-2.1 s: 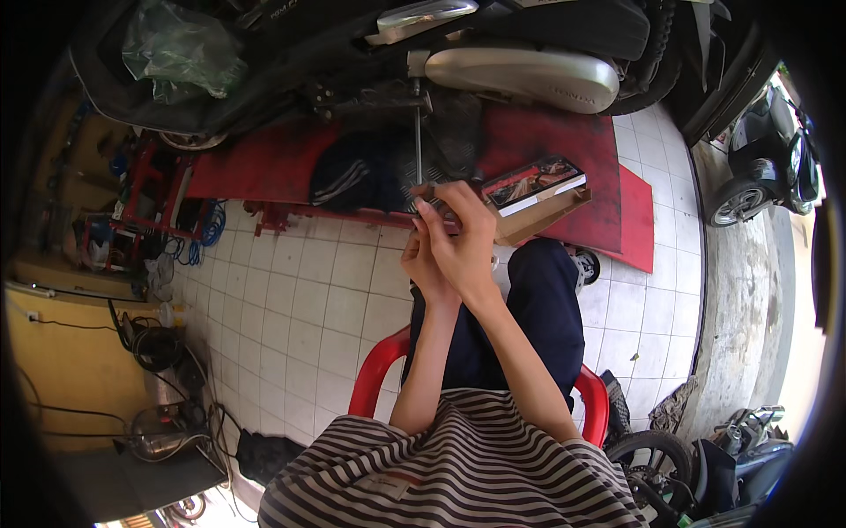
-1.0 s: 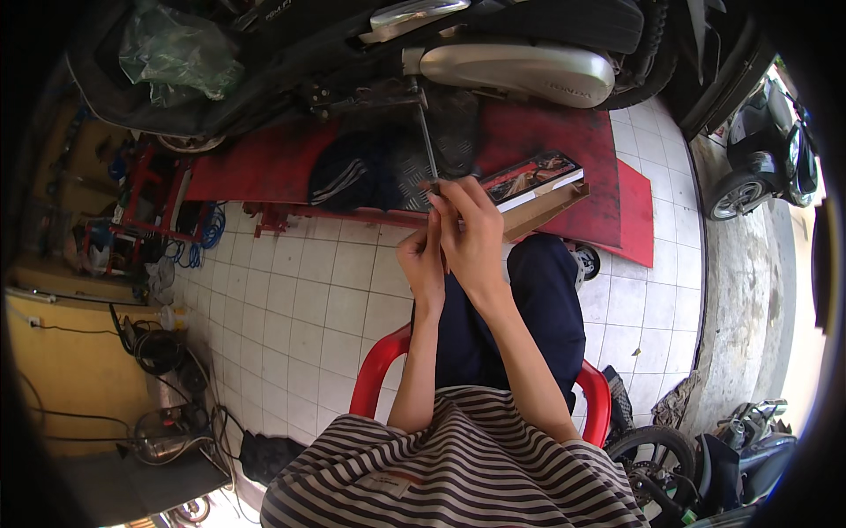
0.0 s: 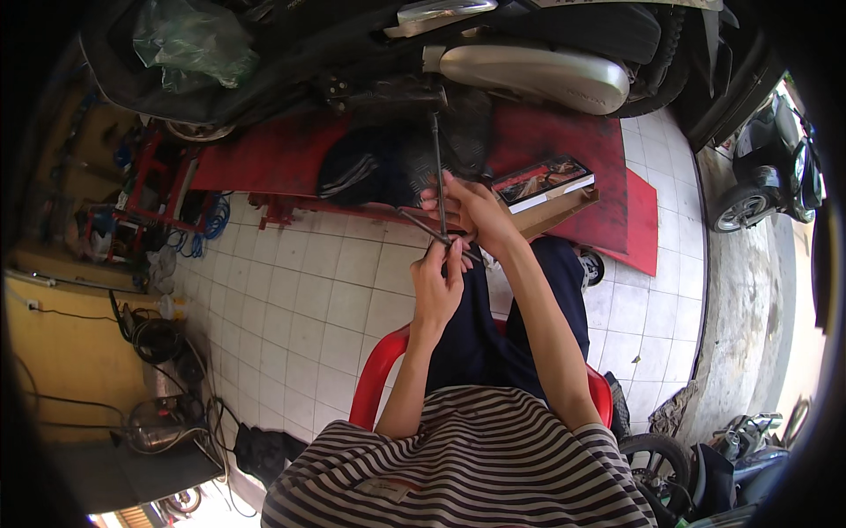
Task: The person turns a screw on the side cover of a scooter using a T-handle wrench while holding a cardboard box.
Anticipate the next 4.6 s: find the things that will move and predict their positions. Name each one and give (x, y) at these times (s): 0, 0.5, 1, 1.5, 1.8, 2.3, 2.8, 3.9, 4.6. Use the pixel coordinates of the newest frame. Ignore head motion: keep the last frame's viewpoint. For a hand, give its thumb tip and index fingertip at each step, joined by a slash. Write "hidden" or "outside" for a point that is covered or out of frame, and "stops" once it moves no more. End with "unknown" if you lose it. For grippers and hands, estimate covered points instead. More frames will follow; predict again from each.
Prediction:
metal T-handle wrench: (440, 191) (565, 258) (562, 285) (561, 285) (560, 281) (560, 282) (560, 283) (564, 283) (547, 272)
left hand: (457, 242)/(462, 244) (436, 123)/(434, 117) (433, 73)/(425, 74) (437, 76)/(432, 76) (432, 74)/(428, 75) (432, 72)/(433, 80) (435, 100)/(444, 102) (458, 262)/(458, 264) (464, 273)/(466, 274)
right hand: (448, 171)/(432, 179) (562, 304)/(547, 293) (560, 325)/(548, 316) (560, 322)/(547, 313) (559, 320)/(547, 310) (560, 318)/(548, 308) (559, 318)/(546, 308) (565, 312)/(552, 295) (549, 297)/(537, 284)

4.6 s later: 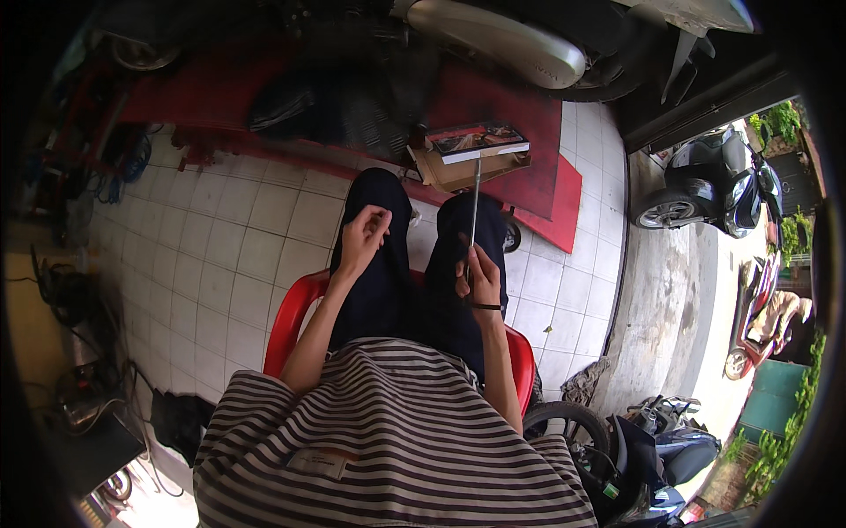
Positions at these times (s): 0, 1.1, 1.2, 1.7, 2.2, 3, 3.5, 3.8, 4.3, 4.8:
metal T-handle wrench: (473, 224) (449, 135) (445, 119) (449, 104) (447, 103) (444, 103) (442, 105) (441, 106) stops
left hand: (388, 217)/(389, 219) (435, 111)/(431, 111) (432, 77)/(429, 81) (448, 77)/(448, 69) (441, 77)/(441, 67) (435, 83)/(435, 71) (434, 86)/(432, 72) (430, 87)/(429, 72) stops
right hand: (474, 248)/(462, 235) (483, 127)/(484, 122) (468, 85)/(474, 89) (483, 66)/(485, 82) (479, 64)/(484, 84) (475, 67)/(478, 86) (472, 69)/(477, 87) (468, 70)/(473, 87) stops

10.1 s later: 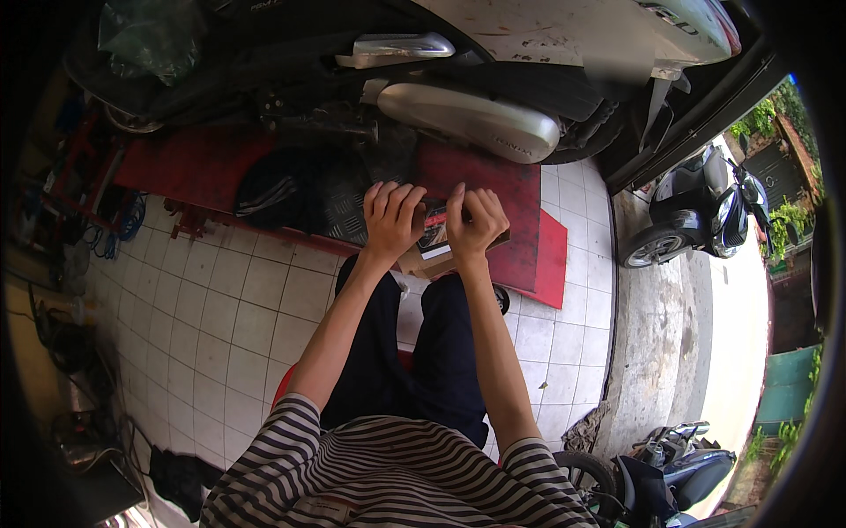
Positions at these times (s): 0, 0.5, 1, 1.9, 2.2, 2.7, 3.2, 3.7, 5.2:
metal T-handle wrench: (435, 226) (435, 226) (433, 225) (468, 302) (491, 284) (486, 293) (462, 322) (433, 337) (413, 341)
cardboard box with printed lid: (435, 246) (435, 246) (435, 246) (435, 246) (460, 247) (460, 238) (446, 250) stops
small silver screw: hidden hidden hidden hidden hidden hidden (388, 278) (370, 274) (376, 260)
left hand: (418, 202)/(422, 187) (418, 201)/(422, 188) (415, 201)/(421, 187) (410, 288)/(413, 275) (413, 257)/(415, 246) (409, 239)/(401, 227) (385, 284)/(385, 287) (360, 283)/(370, 284) (367, 278)/(373, 276)
right hand: (463, 186)/(465, 208) (462, 186)/(463, 208) (455, 187)/(460, 206) (511, 317)/(492, 323) (532, 324)/(506, 323) (526, 328)/(502, 328) (502, 362)/(489, 359) (470, 370)/(465, 361) (442, 392)/(439, 391)

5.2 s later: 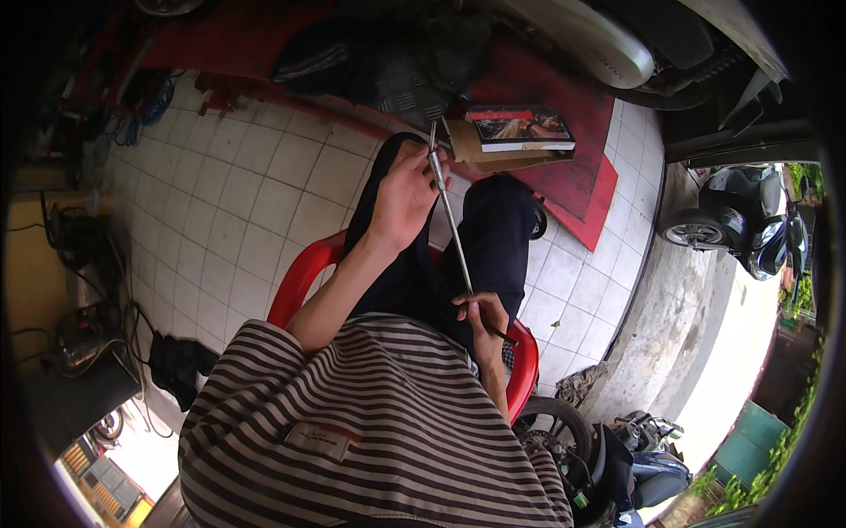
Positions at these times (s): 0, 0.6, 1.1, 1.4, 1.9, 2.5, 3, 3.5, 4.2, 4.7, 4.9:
metal T-handle wrench: (455, 235) (469, 238) (483, 214) (519, 148) (532, 65) (530, 48) (528, 40) (537, 44) (525, 46) stops
small silver screw: (434, 133) (448, 132) (485, 104) (542, 24) outside hidden hidden hidden hidden hidden hidden
left hand: (418, 151)/(425, 151) (435, 155)/(445, 149) (485, 124)/(484, 123) (544, 58)/(533, 39) (550, 2)/outside outside (469, 106)/(457, 92) (525, 97)/(517, 75) (516, 67)/(524, 80) (513, 62)/(519, 76) (521, 58)/(523, 74)
right hand: (470, 301)/(466, 299) (478, 301)/(477, 301) (477, 293)/(474, 286) (486, 224)/(492, 204) (506, 121)/(516, 97) (517, 90)/(519, 69) (507, 82)/(513, 54) (514, 134)/(525, 121) (479, 117)/(482, 135) (502, 137)/(540, 88) (500, 163)/(551, 127)

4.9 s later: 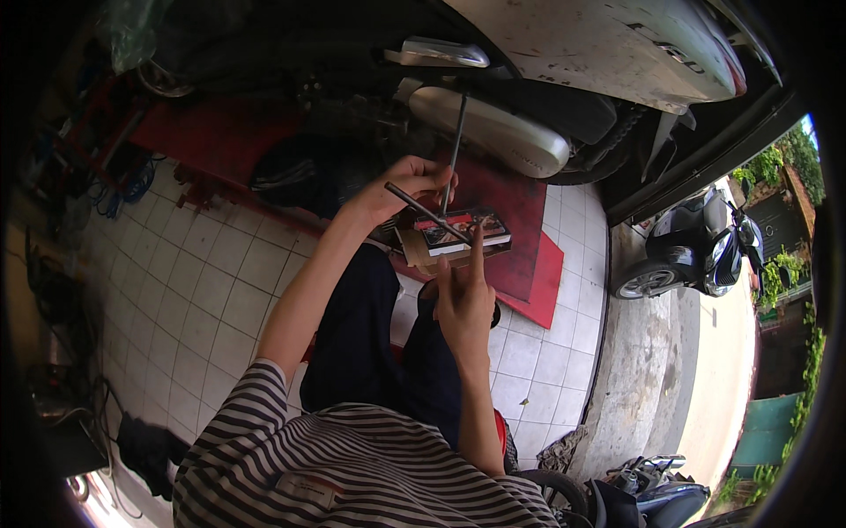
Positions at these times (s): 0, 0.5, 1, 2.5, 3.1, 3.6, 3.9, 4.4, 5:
left hand: (451, 174)/(454, 187) (457, 165)/(462, 180) (459, 159)/(462, 175) (453, 136)/(458, 158) (454, 137)/(459, 153) (450, 142)/(464, 156) (456, 158)/(467, 172) (453, 153)/(460, 171) (450, 155)/(462, 164)
right hand: (439, 262)/(478, 227) (437, 264)/(489, 223) (423, 253)/(461, 204) (388, 262)/(411, 218) (390, 262)/(415, 218) (433, 239)/(426, 205) (397, 243)/(424, 183) (450, 253)/(461, 226) (412, 232)/(428, 188)

